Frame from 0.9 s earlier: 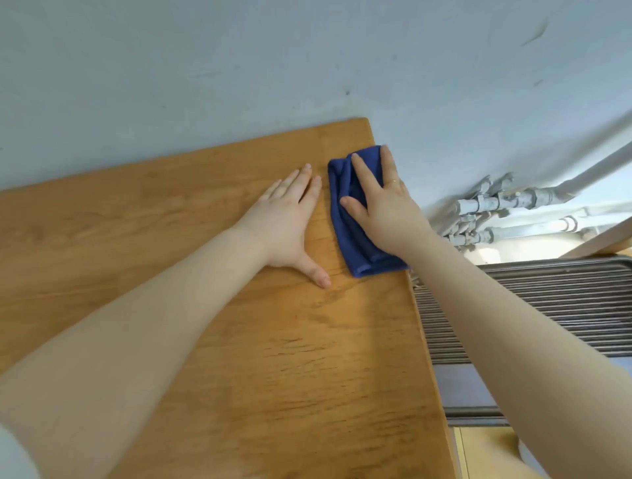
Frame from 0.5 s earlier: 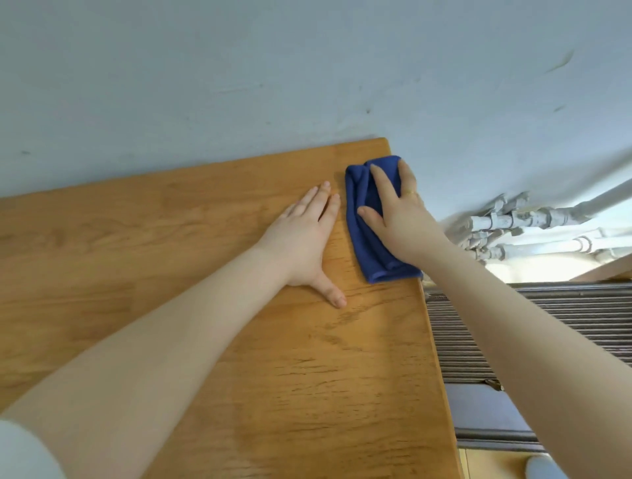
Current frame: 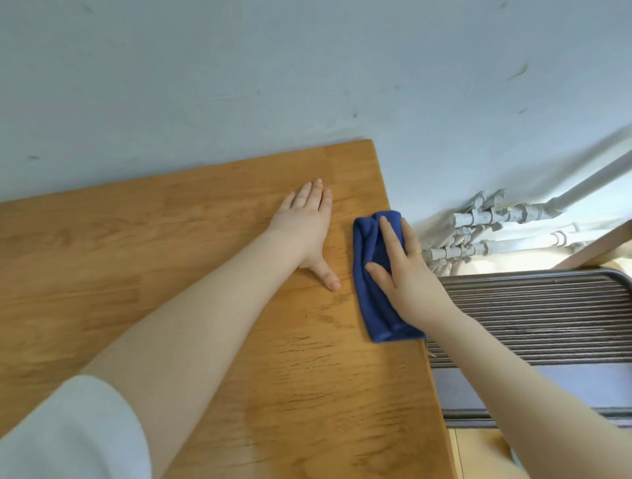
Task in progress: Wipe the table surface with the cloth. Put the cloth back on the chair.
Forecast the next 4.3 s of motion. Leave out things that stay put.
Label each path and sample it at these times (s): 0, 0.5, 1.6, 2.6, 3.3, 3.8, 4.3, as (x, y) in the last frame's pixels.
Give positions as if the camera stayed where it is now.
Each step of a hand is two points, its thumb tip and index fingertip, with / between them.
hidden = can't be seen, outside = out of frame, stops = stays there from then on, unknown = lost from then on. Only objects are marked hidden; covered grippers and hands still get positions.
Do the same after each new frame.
blue cloth: (385, 277) (397, 332) outside outside outside outside outside
left hand: (338, 289)/(327, 181) (342, 289)/(317, 214) outside/(371, 426) outside outside unknown
right hand: (367, 259)/(381, 212) (378, 314)/(392, 264) outside outside unknown

